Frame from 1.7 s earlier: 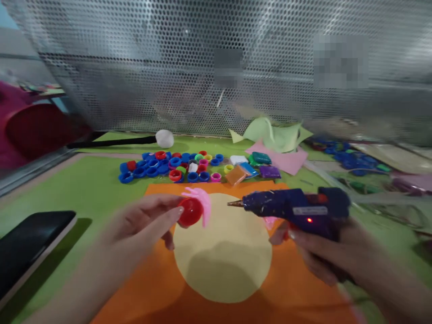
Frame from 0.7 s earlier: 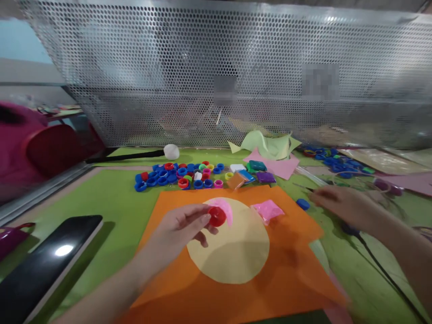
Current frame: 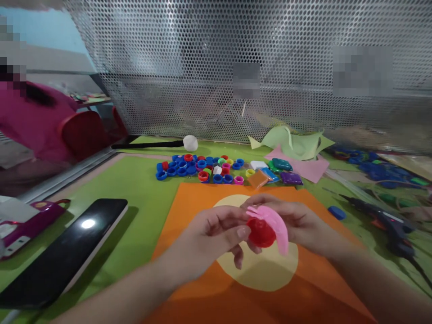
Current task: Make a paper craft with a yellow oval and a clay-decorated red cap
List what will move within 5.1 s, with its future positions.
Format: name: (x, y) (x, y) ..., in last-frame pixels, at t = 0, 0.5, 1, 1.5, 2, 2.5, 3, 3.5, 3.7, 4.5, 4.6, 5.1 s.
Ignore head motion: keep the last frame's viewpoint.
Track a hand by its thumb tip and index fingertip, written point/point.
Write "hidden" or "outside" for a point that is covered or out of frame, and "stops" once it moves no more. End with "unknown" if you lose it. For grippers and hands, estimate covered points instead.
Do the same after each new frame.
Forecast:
red cap with pink clay: (264, 230) (261, 231) (264, 229) (265, 205) (252, 216) (248, 219) (246, 215) stops
orange sheet with yellow oval: (255, 245) (255, 245) (255, 245) (252, 242) (258, 258) (254, 263) stops
left hand: (256, 227)/(258, 222) (253, 224)/(253, 222) (256, 223)/(256, 220) (223, 273)/(214, 201) (195, 242)/(211, 222) (193, 246)/(214, 217) (232, 274)/(232, 216) (248, 277)/(239, 214) (245, 259)/(239, 209) (243, 253)/(243, 209) stops
right hand: (267, 231)/(255, 221) (269, 240)/(258, 218) (270, 236)/(262, 215) (271, 207)/(260, 198) (258, 215)/(246, 209) (262, 218)/(242, 212) (263, 226)/(241, 218) (265, 233)/(242, 222) (264, 237)/(242, 221) (268, 237)/(242, 221) stops

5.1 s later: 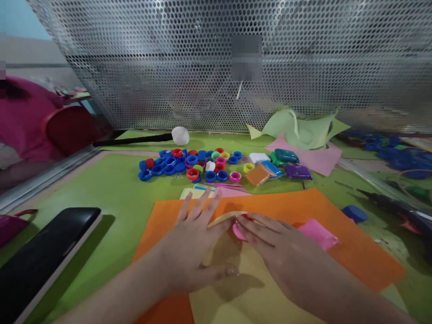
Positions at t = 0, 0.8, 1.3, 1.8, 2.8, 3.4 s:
left hand: (236, 275)/(238, 216) (241, 289)/(232, 202) outside/(257, 226) outside/(264, 228) (239, 281)/(231, 196) outside/(236, 217)
right hand: (270, 251)/(237, 230) (280, 245)/(246, 208) (283, 229)/(258, 206) (294, 237)/(260, 212) (245, 236)/(241, 214) (242, 230)/(240, 216)

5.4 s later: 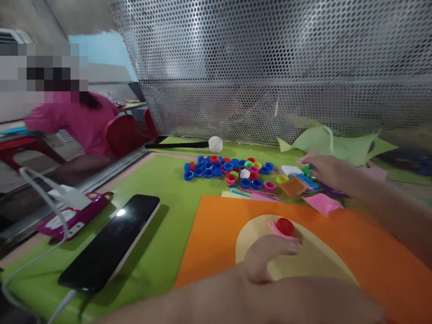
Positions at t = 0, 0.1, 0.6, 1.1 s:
white clay packet: (292, 170) (292, 170) (293, 150) (312, 236)
right hand: (305, 168)/(304, 166) (297, 164)/(298, 162) (289, 153)/(290, 146) (317, 220)/(302, 228)

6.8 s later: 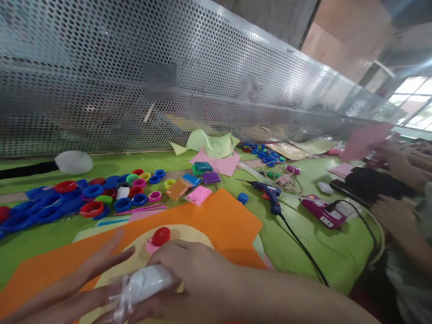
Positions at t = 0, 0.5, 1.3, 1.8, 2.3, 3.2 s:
white clay packet: (145, 284) (148, 294) (141, 284) (139, 287) (144, 284) (150, 280)
right hand: outside/(151, 290) outside/(135, 278) outside/(135, 272) outside/(135, 273) outside/(136, 295) (140, 307)/(147, 292)

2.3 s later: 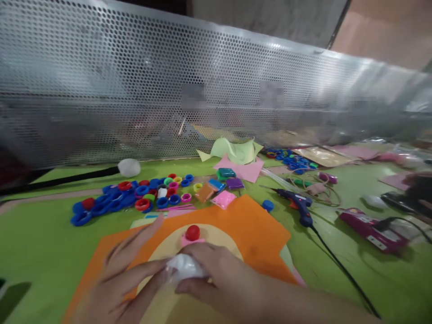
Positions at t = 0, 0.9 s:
right hand: (172, 297)/(177, 275) (181, 285)/(185, 276)

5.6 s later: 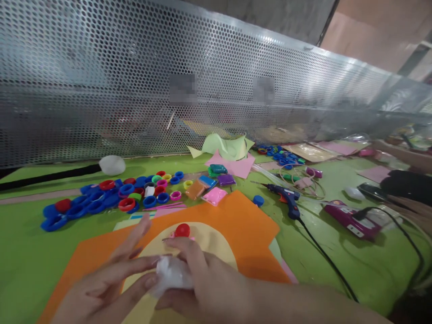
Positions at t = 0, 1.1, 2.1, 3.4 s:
white clay packet: (173, 275) (168, 273) (197, 219) (206, 214)
right hand: (154, 314)/(166, 242) (165, 292)/(174, 232) (196, 225)/(200, 207) (221, 164)/(223, 160)

